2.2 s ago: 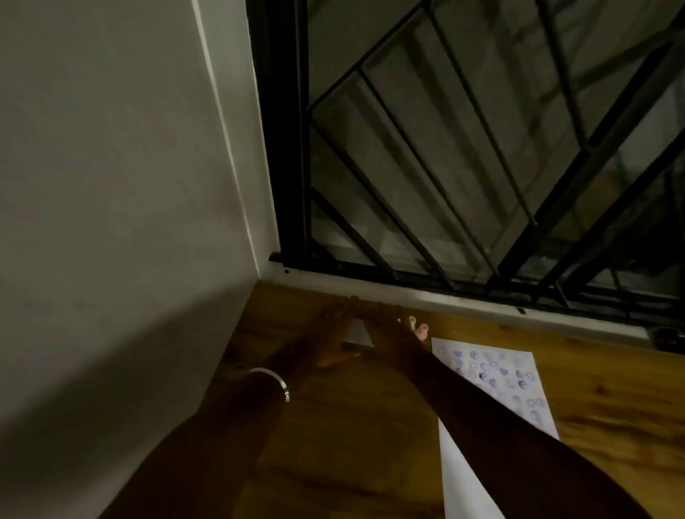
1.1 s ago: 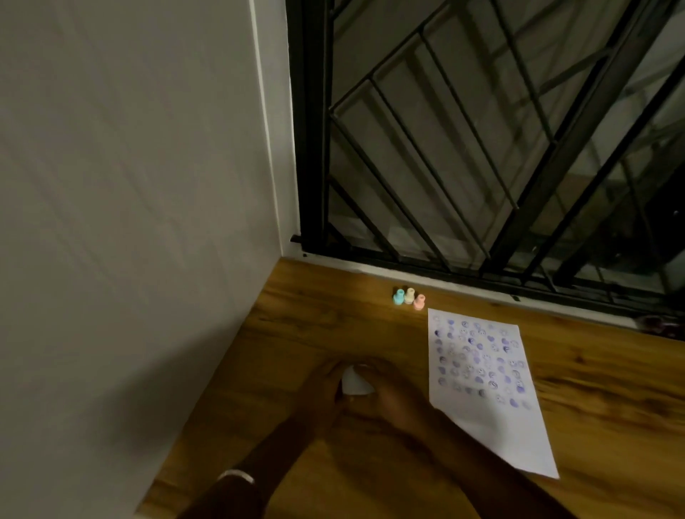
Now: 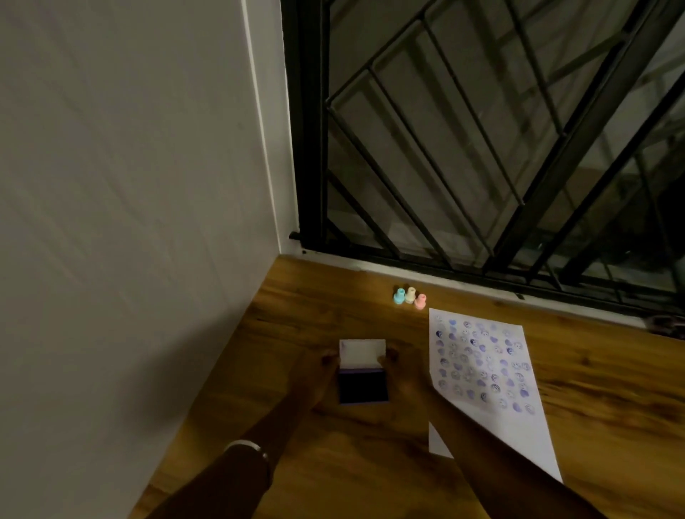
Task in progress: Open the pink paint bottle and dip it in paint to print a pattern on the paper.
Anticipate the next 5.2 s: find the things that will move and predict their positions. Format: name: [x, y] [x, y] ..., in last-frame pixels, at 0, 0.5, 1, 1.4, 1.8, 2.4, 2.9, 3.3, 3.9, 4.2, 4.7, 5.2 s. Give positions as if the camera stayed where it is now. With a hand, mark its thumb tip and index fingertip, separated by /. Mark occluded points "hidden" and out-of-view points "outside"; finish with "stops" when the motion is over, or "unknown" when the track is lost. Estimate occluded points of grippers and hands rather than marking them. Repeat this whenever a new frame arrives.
pink stamp bottle: [421, 302] [421, 302] [421, 302] [421, 301] [416, 315] [370, 350] [364, 378] [358, 383] [360, 380] [411, 368] [446, 389] [443, 389]
left hand: [335, 354]/[337, 352] [334, 350]/[335, 348] [362, 326]/[365, 332] [393, 319]/[397, 322] [390, 329]/[390, 330] [373, 357]/[370, 353] [323, 364]/[322, 362] [341, 383]/[335, 384] [339, 380]/[336, 384] [362, 380]/[365, 381] [449, 455]/[438, 413] [449, 453]/[440, 415]
right hand: [380, 357]/[381, 349] [379, 355]/[381, 348] [424, 313]/[425, 315] [422, 302]/[422, 294] [413, 315]/[420, 312] [367, 348]/[366, 350] [362, 377]/[361, 380] [355, 382]/[356, 381] [347, 390]/[353, 383] [409, 370]/[406, 373] [442, 387]/[441, 380] [440, 387]/[440, 389]

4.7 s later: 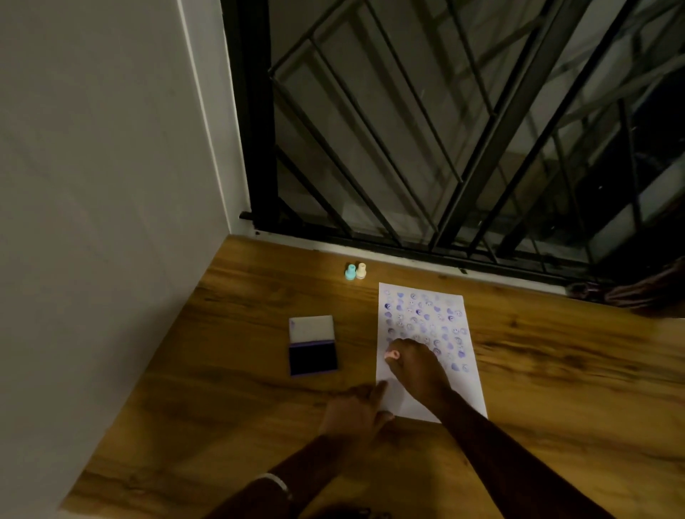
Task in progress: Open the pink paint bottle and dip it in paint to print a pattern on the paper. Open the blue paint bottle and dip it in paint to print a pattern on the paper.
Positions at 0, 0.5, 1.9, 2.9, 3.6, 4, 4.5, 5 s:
pink stamp bottle: [392, 355] [390, 356] [339, 345] [343, 309] [367, 279] stops
blue stamp bottle: [351, 272] [351, 272] [351, 272] [351, 272] [350, 271] [346, 273] [326, 309] [317, 338]
left hand: [393, 413]/[384, 377] [392, 411]/[385, 378] [336, 341]/[338, 338] [327, 301]/[330, 303] [358, 272]/[351, 269] [349, 273]/[343, 270] [332, 309]/[331, 303] [283, 337]/[280, 333]
right hand: [387, 353]/[387, 347] [386, 353]/[387, 355] [337, 343]/[327, 343] [346, 309]/[342, 307] [359, 278]/[369, 264] [360, 283]/[377, 266] [320, 303]/[317, 300] [315, 339]/[313, 331]

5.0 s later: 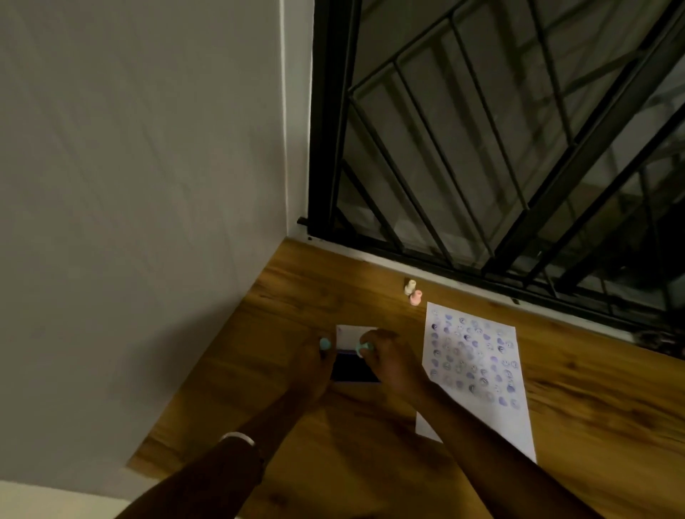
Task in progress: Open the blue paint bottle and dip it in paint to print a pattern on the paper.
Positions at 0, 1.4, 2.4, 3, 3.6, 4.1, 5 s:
blue stamp bottle: [365, 348] [409, 360] [448, 384] [445, 384] [429, 369] [391, 366] [407, 322]
left hand: [332, 342]/[329, 337] [364, 360]/[362, 361] [438, 436]/[424, 391] [438, 435]/[425, 389] [404, 369]/[411, 380] [386, 342]/[382, 351] [374, 317]/[378, 323]
right hand: [364, 349]/[361, 341] [407, 358]/[405, 353] [441, 383]/[441, 372] [443, 383]/[441, 374] [423, 368]/[422, 363] [396, 365]/[386, 359] [406, 329]/[406, 316]

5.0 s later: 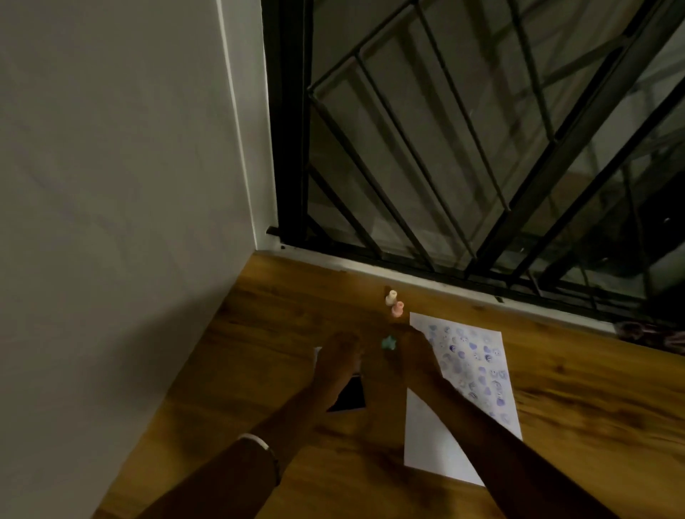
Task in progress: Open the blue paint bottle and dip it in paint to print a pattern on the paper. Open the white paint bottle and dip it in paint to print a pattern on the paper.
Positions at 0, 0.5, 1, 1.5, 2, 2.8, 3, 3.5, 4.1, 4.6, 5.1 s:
ink pad box with white lid: [349, 392] [349, 392] [349, 392] [349, 392] [349, 392] [349, 392] [328, 379] [328, 377] [334, 380] stops
blue stamp bottle: [389, 344] [401, 318] stops
white stamp bottle: [391, 297] [391, 297] [392, 296] [366, 305] [350, 361] [339, 381] [336, 388] [338, 388] [350, 387] [449, 408] [448, 410]
left hand: [353, 339]/[358, 343] [345, 325]/[352, 328] [347, 326]/[353, 330] [347, 322]/[351, 320] [338, 356]/[349, 379] [286, 387]/[300, 394] [317, 398]/[307, 384] [332, 411]/[312, 383] [331, 414]/[311, 383] [432, 461]/[417, 421] [443, 482]/[425, 437]
right hand: [389, 348]/[388, 334] [390, 325]/[404, 306] [388, 298]/[398, 286] [369, 301]/[370, 304] [349, 359]/[346, 363] [338, 382]/[335, 383] [330, 396]/[330, 389] [335, 388]/[335, 385] [342, 397]/[344, 388] [446, 405]/[448, 409] [444, 409]/[446, 402]

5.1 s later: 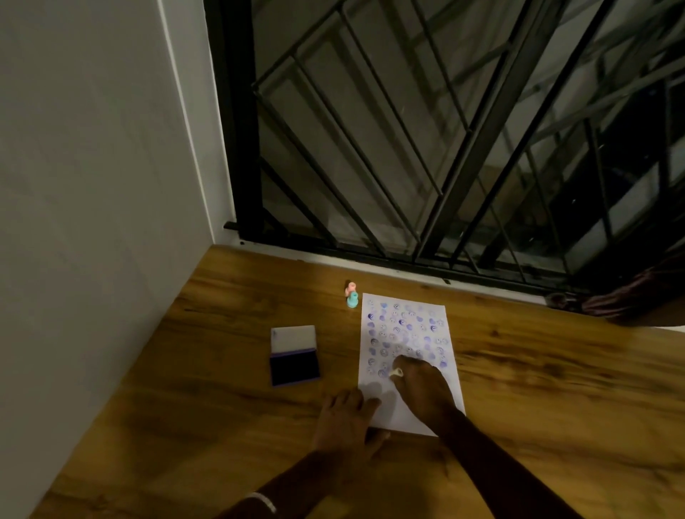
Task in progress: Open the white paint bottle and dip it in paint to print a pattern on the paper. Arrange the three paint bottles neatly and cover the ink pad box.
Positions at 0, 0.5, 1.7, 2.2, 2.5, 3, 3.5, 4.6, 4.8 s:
blue stamp bottle: [352, 301] [352, 301] [352, 301] [352, 301] [352, 301] hidden hidden [359, 291] [359, 288]
white stamp bottle: [396, 373] [395, 373] [337, 365] [328, 360] [331, 336] [336, 302] [334, 282] stops
left hand: [389, 432]/[375, 397] [389, 429]/[375, 399] [331, 347]/[344, 355] unknown
right hand: [390, 371]/[393, 365] [389, 373]/[392, 371] [334, 364]/[331, 365] [331, 360]/[325, 355] unknown

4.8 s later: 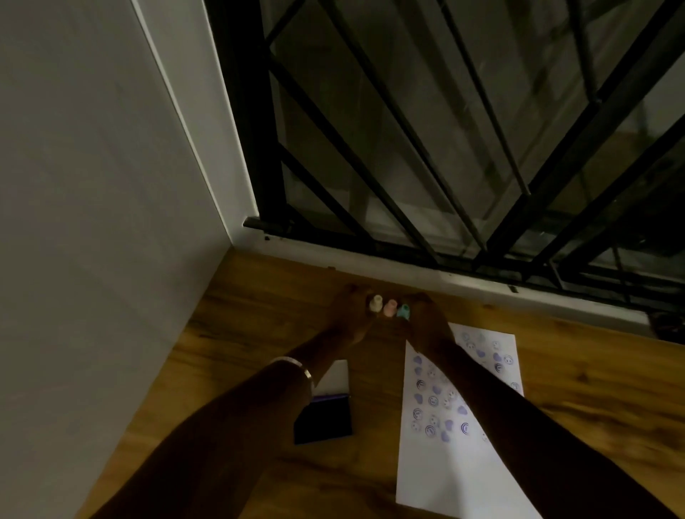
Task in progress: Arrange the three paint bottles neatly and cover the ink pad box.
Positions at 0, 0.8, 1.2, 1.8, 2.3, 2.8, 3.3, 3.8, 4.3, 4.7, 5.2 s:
ink pad box with white lid: [325, 403] [325, 403] [321, 403] [320, 407] [318, 429] stops
left hand: [378, 305]/[372, 291] [329, 324]/[324, 319] [288, 367]/[283, 362] [292, 383]/[296, 380] [288, 442]/[295, 427] [309, 453]/[307, 422] [316, 455]/[310, 414] [315, 448]/[306, 406] [314, 458]/[308, 417] [313, 458]/[304, 414] [313, 454]/[304, 412]
right hand: [395, 317]/[400, 304] [393, 334]/[405, 304] [352, 364]/[352, 361] [347, 374]/[345, 367] [343, 443]/[338, 420] [334, 446]/[330, 413] [335, 447]/[328, 399] [334, 445]/[330, 395] [335, 444]/[328, 400] [331, 449]/[329, 403] [333, 447]/[332, 404]

